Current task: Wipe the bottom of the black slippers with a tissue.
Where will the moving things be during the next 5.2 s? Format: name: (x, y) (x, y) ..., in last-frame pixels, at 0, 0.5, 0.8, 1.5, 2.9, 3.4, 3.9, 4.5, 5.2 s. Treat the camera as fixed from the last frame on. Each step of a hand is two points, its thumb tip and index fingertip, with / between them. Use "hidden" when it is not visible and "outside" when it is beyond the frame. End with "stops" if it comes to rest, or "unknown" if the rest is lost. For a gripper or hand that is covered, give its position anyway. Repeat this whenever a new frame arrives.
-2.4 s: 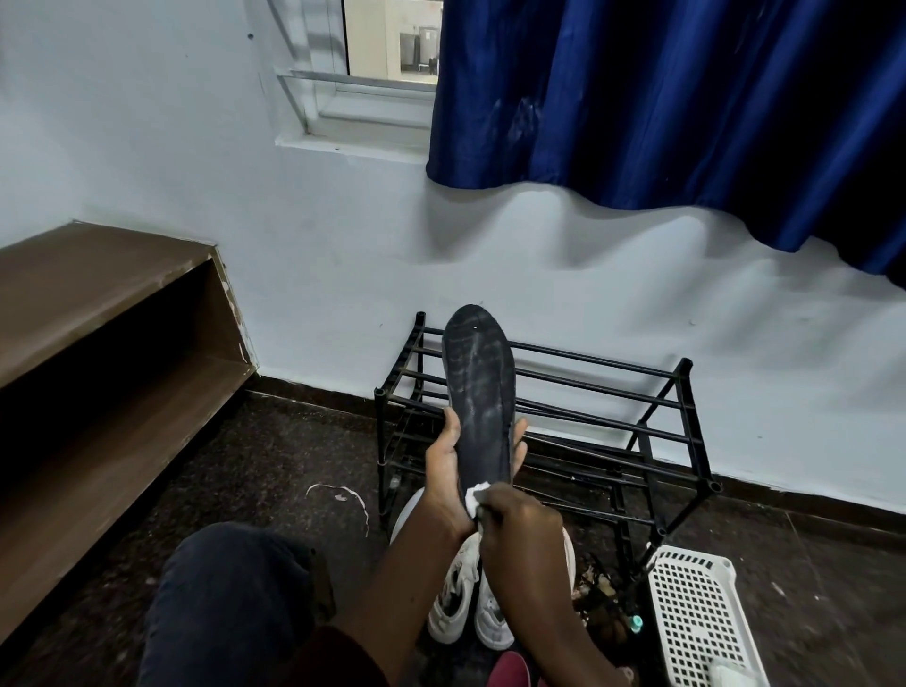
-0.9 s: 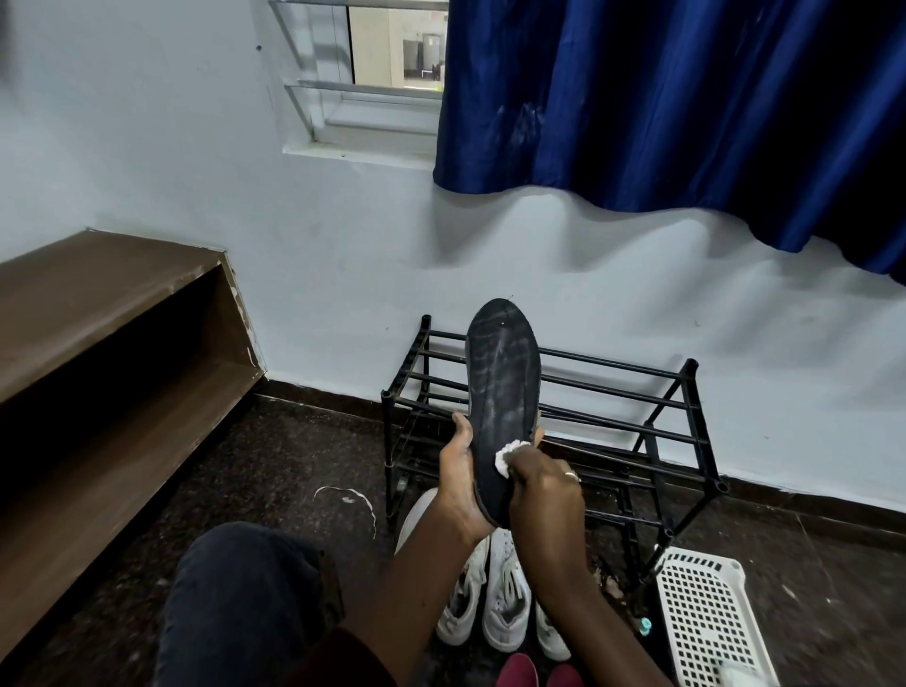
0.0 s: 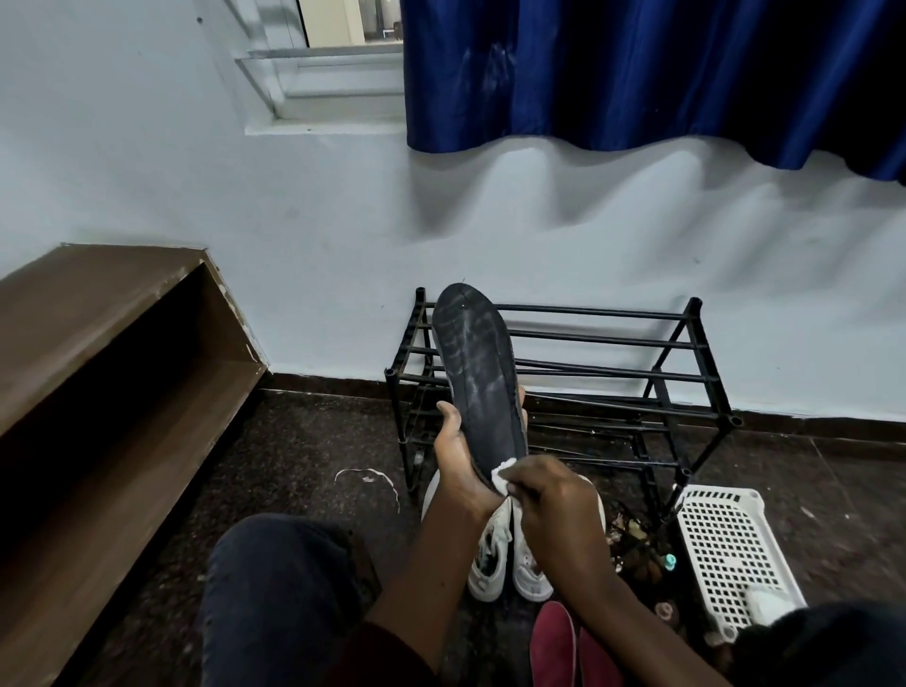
black slipper: (483, 390) (494, 389) (497, 386) (514, 403) (519, 400) (508, 426) (505, 400) (511, 404) (501, 441)
crumpled white tissue: (503, 475) (508, 430) (504, 455) (493, 445) (491, 436) (484, 482) (491, 427) (499, 429) (511, 412)
left hand: (447, 393)/(510, 388) (457, 403)/(527, 402) (463, 396)/(526, 393) (501, 419)/(547, 421) (480, 415)/(540, 422) (465, 412)/(535, 427) (471, 410)/(535, 411) (476, 421)/(540, 427) (467, 405)/(533, 410)
right hand: (514, 492)/(497, 478) (523, 452)/(503, 441) (518, 471)/(500, 462) (505, 449)/(507, 440) (506, 438)/(504, 431) (499, 489)/(503, 481) (504, 433)/(508, 424) (511, 436)/(507, 429) (511, 409)/(509, 394)

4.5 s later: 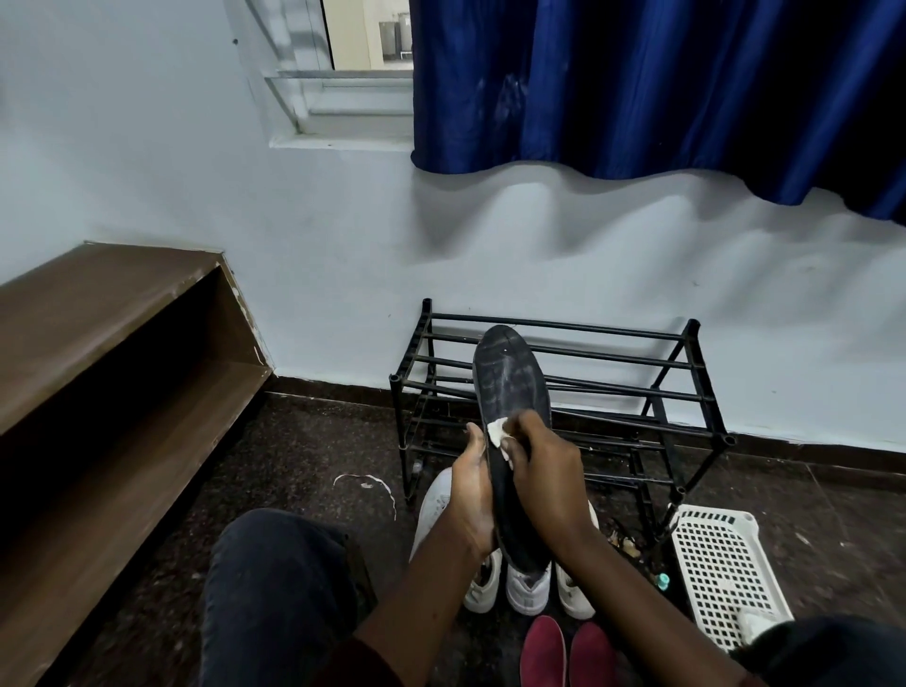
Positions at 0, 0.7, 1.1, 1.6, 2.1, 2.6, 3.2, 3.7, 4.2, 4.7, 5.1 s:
black slipper: (511, 411) (500, 445) (500, 430) (504, 418) (500, 440) (500, 428) (496, 415) (502, 423) (503, 426) (497, 429) (516, 434)
crumpled white tissue: (498, 433) (511, 417) (482, 474) (487, 445) (497, 413) (534, 421) (471, 461) (509, 406) (508, 469) (486, 471) (526, 411)
left hand: (477, 427)/(538, 434) (468, 410)/(531, 417) (462, 403)/(526, 415) (466, 403)/(532, 413) (484, 415)/(532, 422) (464, 397)/(527, 411) (458, 397)/(523, 399) (496, 401)/(540, 412) (465, 409)/(530, 421) (458, 415)/(522, 421) (484, 414)/(549, 425)
right hand: (510, 441)/(506, 433) (511, 414)/(510, 400) (494, 485)/(490, 484) (500, 456)/(492, 459) (498, 407)/(509, 403) (537, 423)/(536, 405) (492, 482)/(474, 479) (523, 413)/(520, 419) (524, 467)/(515, 464) (500, 469)/(491, 461) (536, 411)/(535, 409)

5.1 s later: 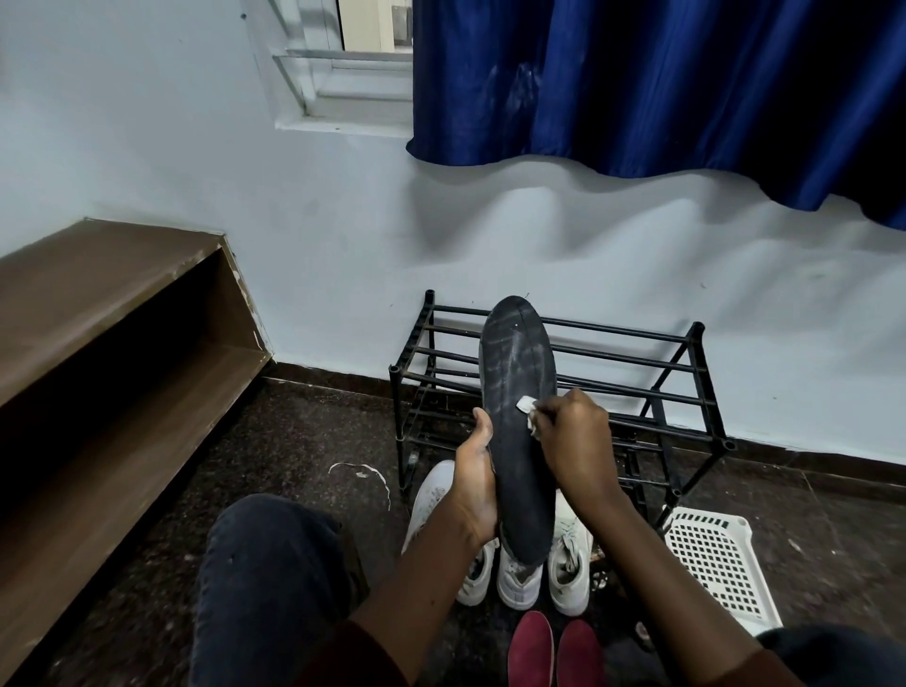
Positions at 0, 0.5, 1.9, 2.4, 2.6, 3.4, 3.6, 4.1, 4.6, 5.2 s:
black slipper: (517, 431) (512, 430) (481, 402) (471, 398) (478, 401) (476, 502) (481, 502) (494, 513) (517, 500) (531, 494)
crumpled white tissue: (528, 408) (525, 417) (522, 436) (521, 508) (529, 456) (466, 469) (462, 456) (476, 488) (507, 419) (530, 408)
left hand: (485, 409)/(551, 423) (477, 408)/(543, 423) (444, 382)/(513, 390) (432, 382)/(496, 384) (442, 382)/(499, 386) (445, 423)/(499, 438) (467, 433)/(500, 444) (474, 432)/(518, 447) (487, 413)/(549, 433) (510, 406)/(566, 423)
right hand: (538, 408)/(537, 407) (534, 418)/(533, 412) (524, 436)/(520, 417) (533, 504)/(518, 498) (524, 459)/(517, 448) (477, 472)/(468, 455) (473, 463)/(466, 452) (493, 493)/(476, 486) (525, 433)/(511, 429) (547, 428)/(539, 422)

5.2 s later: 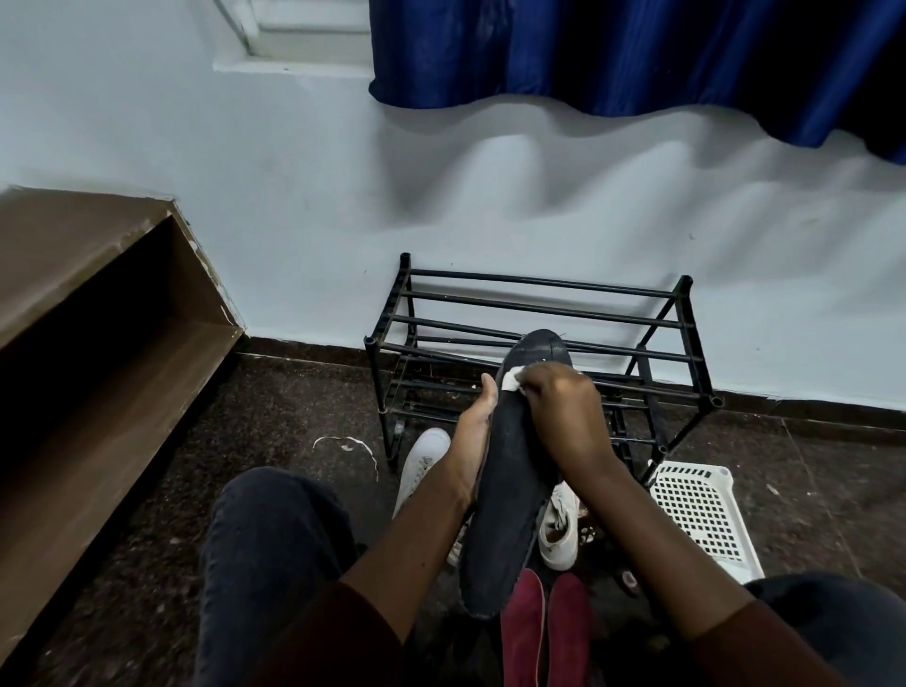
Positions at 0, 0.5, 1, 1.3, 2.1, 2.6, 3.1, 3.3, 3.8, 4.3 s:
black slipper: (515, 467) (508, 458) (494, 460) (523, 463) (524, 470) (518, 473) (514, 470) (515, 467) (513, 479) (488, 481)
crumpled white tissue: (512, 378) (501, 415) (488, 438) (541, 365) (545, 343) (528, 344) (509, 358) (537, 342) (511, 392) (482, 412)
left hand: (491, 377)/(550, 392) (482, 367)/(547, 385) (473, 358)/(540, 375) (490, 368)/(567, 385) (492, 373)/(561, 387) (537, 385)/(569, 394) (518, 365)/(557, 388) (488, 377)/(550, 392) (481, 372)/(542, 390) (484, 358)/(527, 373)
right hand: (530, 398)/(522, 393) (520, 442)/(514, 433) (498, 453)/(493, 452) (561, 397)/(556, 398) (560, 369)/(556, 370) (544, 363)/(535, 359) (537, 378)/(519, 368) (562, 365)/(544, 354) (534, 411)/(515, 402) (504, 424)/(487, 414)

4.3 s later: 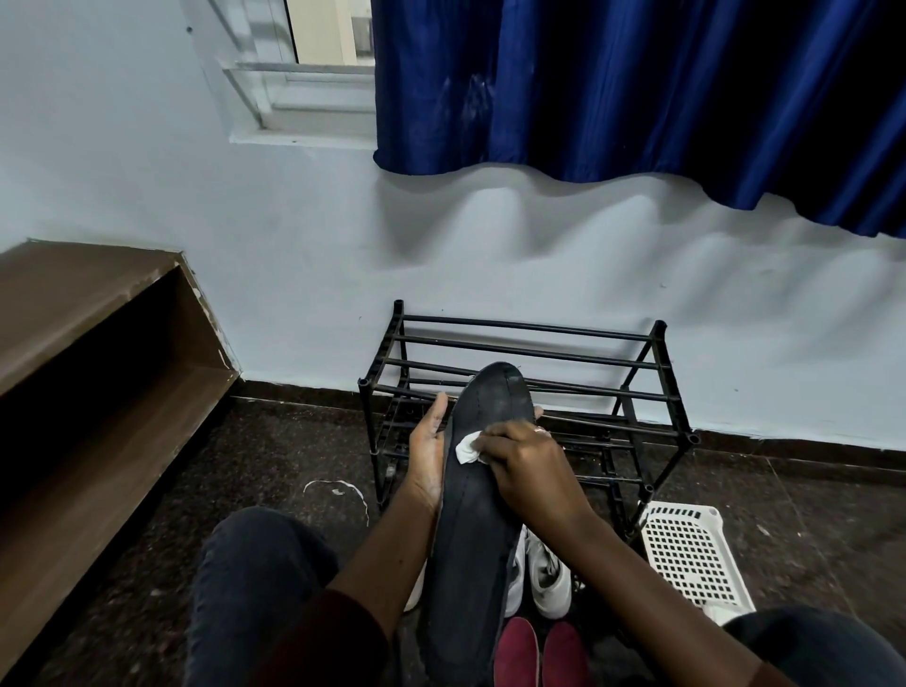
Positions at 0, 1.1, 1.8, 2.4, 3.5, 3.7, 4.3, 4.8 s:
black slipper: (476, 513) (495, 518) (496, 518) (498, 519) (495, 511) (505, 511) (497, 505) (492, 501)
crumpled white tissue: (470, 448) (510, 380) (494, 393) (501, 386) (483, 428) (500, 383) (484, 414) (491, 438)
left hand: (470, 396)/(511, 410) (467, 398)/(524, 413) (460, 398)/(529, 419) (464, 400)/(529, 416) (468, 392)/(533, 420) (504, 404)/(544, 417) (467, 389)/(533, 411) (456, 387)/(522, 406)
right hand: (491, 460)/(475, 449) (525, 416)/(516, 401) (513, 425)/(498, 410) (519, 416)/(506, 401) (504, 462)/(491, 445) (523, 410)/(510, 400) (501, 441)/(487, 428) (508, 476)/(491, 457)

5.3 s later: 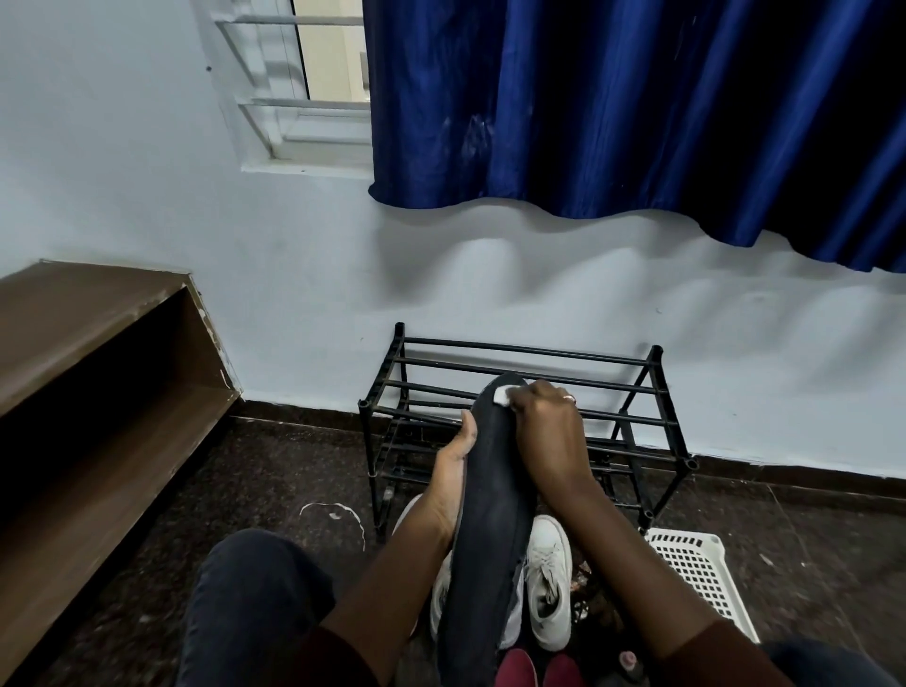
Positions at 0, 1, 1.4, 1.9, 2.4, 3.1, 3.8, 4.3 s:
black slipper: (491, 521) (484, 510) (498, 518) (495, 519) (483, 507) (466, 474) (481, 460) (483, 461)
crumpled white tissue: (504, 395) (505, 439) (512, 385) (509, 428) (495, 477) (458, 487) (460, 495) (480, 421)
left hand: (470, 411)/(528, 427) (446, 400)/(504, 417) (460, 408)/(523, 428) (455, 408)/(520, 431) (441, 400)/(500, 419) (442, 408)/(488, 410) (460, 405)/(500, 419) (484, 409)/(524, 419)
right hand: (529, 429)/(512, 415) (522, 457)/(511, 443) (535, 414)/(520, 404) (532, 434)/(524, 431) (498, 466)/(509, 470) (475, 504)/(461, 500) (480, 518)/(470, 510) (506, 438)/(485, 433)

